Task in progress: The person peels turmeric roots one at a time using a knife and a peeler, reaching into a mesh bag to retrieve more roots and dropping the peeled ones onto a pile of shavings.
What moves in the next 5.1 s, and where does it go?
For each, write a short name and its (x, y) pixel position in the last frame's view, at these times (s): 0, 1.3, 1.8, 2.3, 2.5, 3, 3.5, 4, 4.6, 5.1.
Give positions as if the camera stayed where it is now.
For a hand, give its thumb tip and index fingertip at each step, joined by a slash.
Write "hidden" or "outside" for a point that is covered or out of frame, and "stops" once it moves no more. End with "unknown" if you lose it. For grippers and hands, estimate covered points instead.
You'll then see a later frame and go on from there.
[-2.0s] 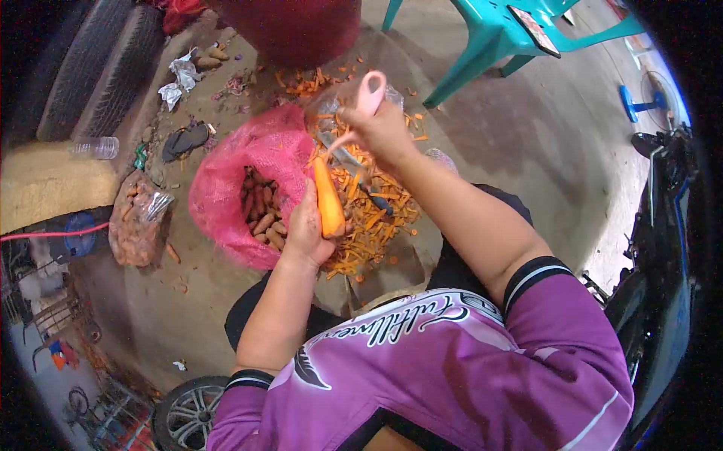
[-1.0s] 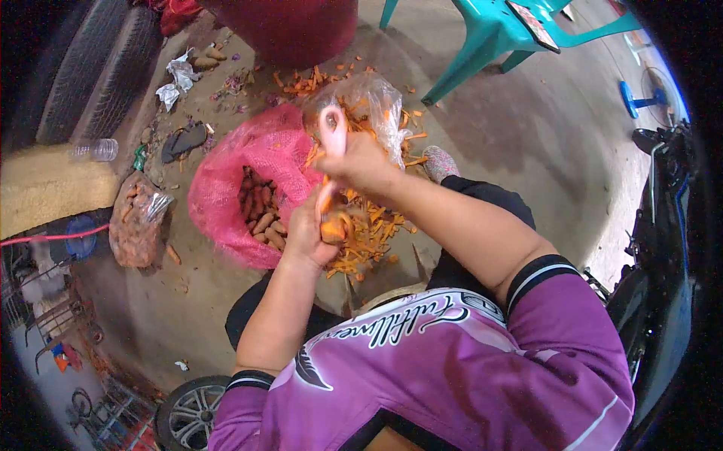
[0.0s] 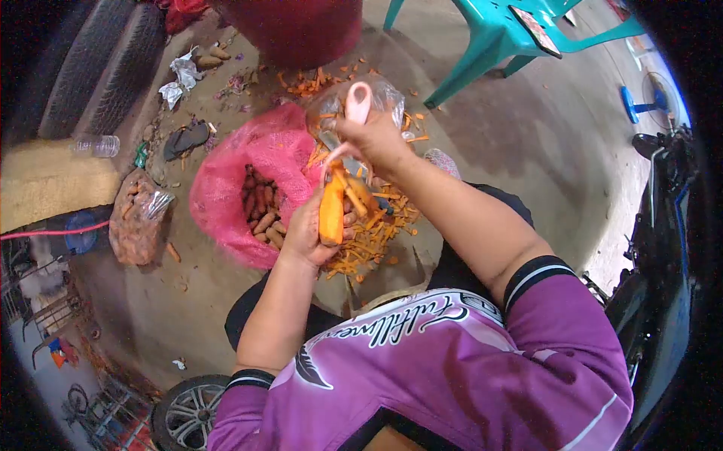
pink Y-shaped peeler: (352, 130) (358, 128) (367, 118) (363, 144) (350, 160) (351, 113) stops
large knife with black handle: (373, 194) (373, 194) (373, 194) (373, 194) (373, 194) (304, 142) (181, 204) (203, 203) (270, 212) (282, 229)
thick orange carrot-like root: (332, 210) (332, 195) (325, 190) (286, 178) (266, 184) (248, 198) (279, 198) (321, 205) (332, 229) (330, 231)
left hand: (317, 184)/(343, 185) (338, 201)/(330, 183) (333, 194)/(323, 182) (266, 180)/(274, 179) (247, 196)/(253, 189) (221, 216)/(240, 196) (288, 214)/(283, 176) (344, 214)/(330, 194) (352, 244)/(346, 221) (348, 265)/(343, 244)
right hand: (332, 124)/(340, 127) (338, 118)/(346, 116) (349, 105)/(352, 107) (348, 154)/(373, 149) (342, 178)/(357, 173) (361, 181)/(364, 166) (338, 149)/(341, 156) (339, 225)/(339, 170) (342, 248)/(345, 202) (333, 248)/(340, 214)

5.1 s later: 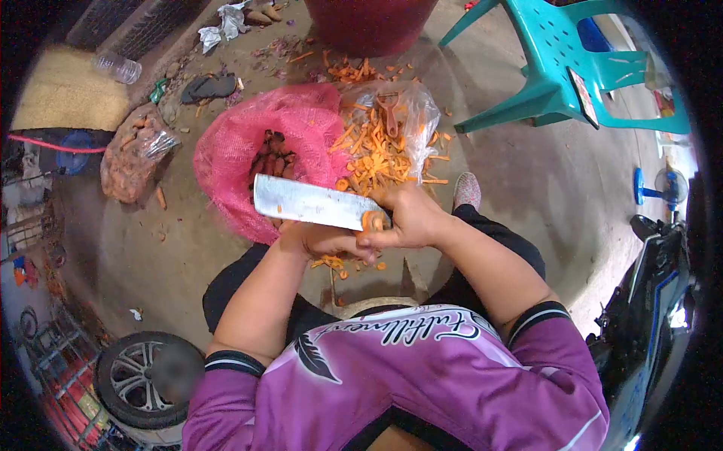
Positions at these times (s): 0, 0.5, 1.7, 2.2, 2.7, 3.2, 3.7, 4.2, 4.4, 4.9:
pink Y-shaped peeler: (390, 114) (390, 114) (390, 114) (390, 114) (389, 110) (385, 113) (437, 133) (414, 142) (399, 145) (423, 111)
large knife with black handle: (350, 211) (363, 175) (409, 146) (393, 176) (368, 161) stops
thick orange carrot-like root: (364, 224) (354, 212) hidden hidden hidden hidden hidden hidden hidden hidden
small orange carrot-like root: hidden hidden hidden hidden hidden (272, 159) (291, 169) (357, 167) (363, 170) (380, 187)
left hand: (375, 264)/(372, 241) (378, 226)/(379, 204) unknown
right hand: (363, 243)/(375, 210) (369, 240)/(379, 185) (401, 157)/(406, 165) (390, 183)/(402, 179) (390, 137)/(396, 136) (393, 125)/(400, 122) (454, 121)/(460, 125) (427, 99)/(426, 98) (392, 104)/(407, 102) (425, 78)/(439, 85)

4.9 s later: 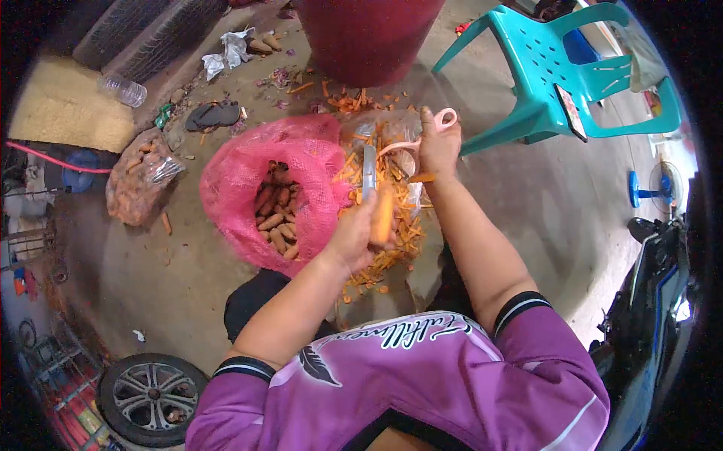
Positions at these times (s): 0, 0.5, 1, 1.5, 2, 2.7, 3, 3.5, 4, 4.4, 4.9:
pink Y-shaped peeler: (418, 143) (403, 159) (386, 183) (383, 194) (387, 184) (397, 174) (410, 161) (415, 159) (402, 168) (416, 155) (413, 160)
small orange carrot-like root: (382, 216) (379, 223) (369, 215) (367, 212) (358, 207) (366, 209) (383, 225) (381, 231) (362, 208) (383, 221) (380, 222)
left hand: (369, 189)/(393, 207) (365, 197)/(386, 205) (360, 190)/(379, 195) (352, 188)/(377, 196) (346, 188)/(367, 192) (353, 186)/(377, 189) (374, 201)/(392, 212) (372, 199)/(394, 216) (347, 183)/(369, 185) (371, 198)/(389, 208) (372, 196)/(392, 205)
right hand: (419, 112)/(432, 117) (403, 126)/(409, 132) (380, 148)/(391, 152) (378, 154)/(383, 155) (384, 145)/(390, 150) (392, 142)/(399, 147) (413, 127)/(416, 135) (421, 121)/(427, 127) (407, 131)/(404, 139) (420, 121)/(421, 131) (415, 126)/(416, 131)

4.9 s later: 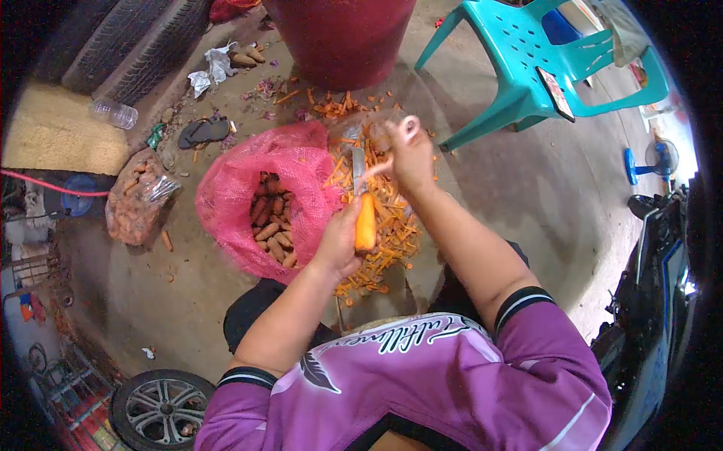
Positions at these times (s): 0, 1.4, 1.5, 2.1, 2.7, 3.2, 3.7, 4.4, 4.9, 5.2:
pink Y-shaped peeler: (391, 158) (371, 192) (385, 169) (390, 161) (398, 157) (382, 180) (405, 155) (391, 169) (394, 169) (402, 160)
left hand: (354, 197)/(376, 204) (350, 192)/(369, 196) (356, 201)/(374, 207) (355, 203)/(373, 208) (358, 203)/(379, 212) (350, 197)/(365, 199) (373, 208)/(383, 209) (378, 223)/(364, 214) (382, 217)/(374, 205) (384, 227)/(371, 213)
right hand: (390, 123)/(393, 129) (362, 157)/(367, 163) (383, 133)/(386, 141) (392, 129)/(397, 135) (398, 127)/(404, 133) (379, 145)/(387, 147) (402, 122)/(405, 130) (384, 133)/(393, 137) (388, 132)/(392, 139) (397, 127)/(402, 133)

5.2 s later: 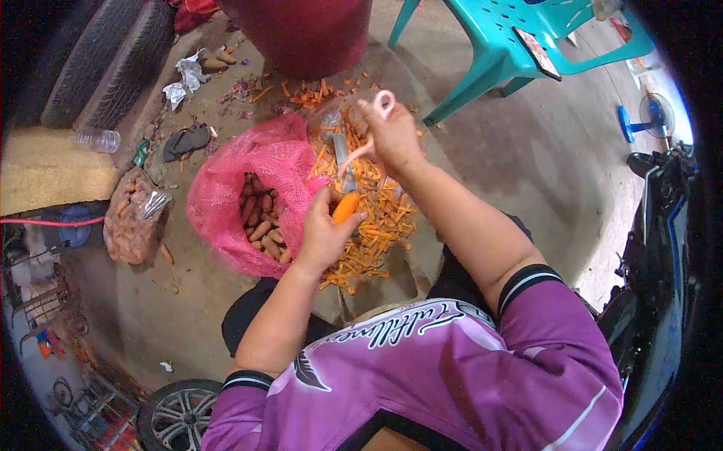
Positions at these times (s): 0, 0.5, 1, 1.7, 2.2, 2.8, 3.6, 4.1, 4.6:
pink Y-shaped peeler: (371, 142) (371, 146) (361, 161) (371, 150) (367, 160) (377, 143) (391, 150) (351, 151) (351, 151)
large knife with black handle: (348, 182) (348, 182) (348, 182) (348, 182) (348, 182) (348, 182) (348, 182) (341, 184) (326, 178)
small orange carrot-like root: (345, 209) (343, 208) (341, 211) (349, 206) (347, 208) (352, 202) (322, 192) (270, 222) (279, 217)
left hand: (361, 215)/(346, 202) (350, 210)/(332, 204) (346, 209)/(331, 202) (369, 214)/(350, 203) (363, 211)/(345, 203) (367, 210)/(358, 198) (313, 192)/(323, 177) (268, 224)/(276, 209) (295, 226)/(286, 206)
right hand: (359, 108)/(367, 113) (357, 114)/(365, 117) (343, 130)/(351, 128) (356, 117)/(362, 124) (346, 128)/(357, 127) (368, 109)/(372, 116) (373, 140)/(392, 128) (339, 206)/(357, 192) (327, 179)/(330, 183)

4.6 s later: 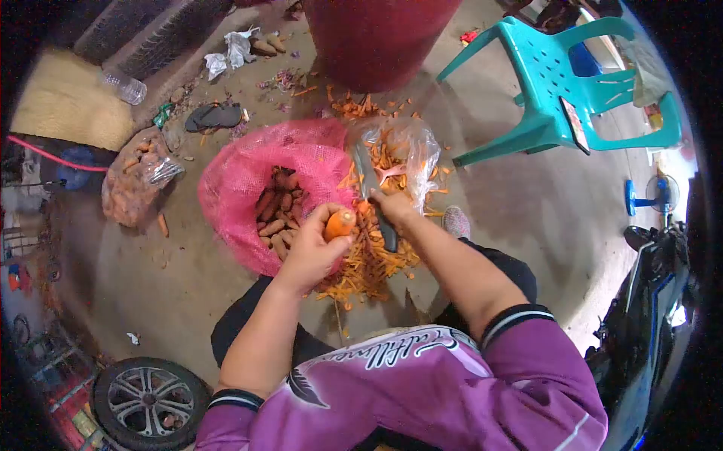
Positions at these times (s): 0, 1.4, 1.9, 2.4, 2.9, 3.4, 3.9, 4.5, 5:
pink Y-shaped peeler: (390, 173) (390, 173) (390, 173) (390, 173) (390, 173) (390, 173) (390, 173) (378, 175) (402, 205)
large knife with black handle: (375, 196) (386, 219) (372, 246) (381, 213) (413, 193) (398, 213) (362, 215) stops
small orange carrot-like root: (339, 225) (388, 244) (385, 252) (379, 241) outside hidden hidden hidden hidden
tapered brownish carrot-like root: hidden hidden hidden hidden hidden hidden hidden (272, 191) (288, 215)
left hand: (355, 238)/(348, 216) (398, 256)/(393, 236) (385, 278)/(385, 264) (397, 262)/(396, 242) outside (277, 188)/(275, 198) (269, 210)/(264, 211) (270, 199)/(266, 200) (267, 191)/(297, 189)
right hand: (370, 196)/(370, 201) (392, 264)/(409, 225) (383, 268)/(398, 240) (387, 254)/(404, 223) (415, 192)/(418, 218) (390, 213)/(398, 224) (368, 204)/(375, 191) (378, 186)/(386, 175) (411, 224)/(410, 198)

